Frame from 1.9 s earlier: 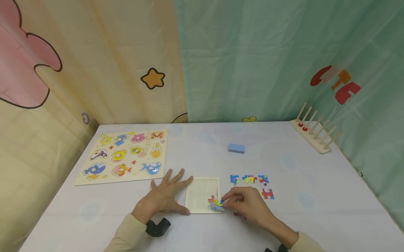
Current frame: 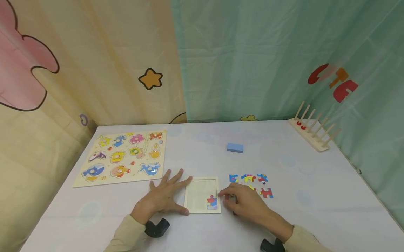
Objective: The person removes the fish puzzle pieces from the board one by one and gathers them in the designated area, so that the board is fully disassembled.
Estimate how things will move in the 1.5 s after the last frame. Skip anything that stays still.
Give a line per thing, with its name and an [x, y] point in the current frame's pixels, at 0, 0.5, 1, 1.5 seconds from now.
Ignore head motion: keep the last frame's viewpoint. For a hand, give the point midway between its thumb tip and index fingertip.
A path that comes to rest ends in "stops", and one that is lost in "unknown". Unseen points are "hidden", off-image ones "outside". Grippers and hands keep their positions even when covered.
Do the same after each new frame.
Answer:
right hand: [222, 201] [214, 202] [213, 203] unknown

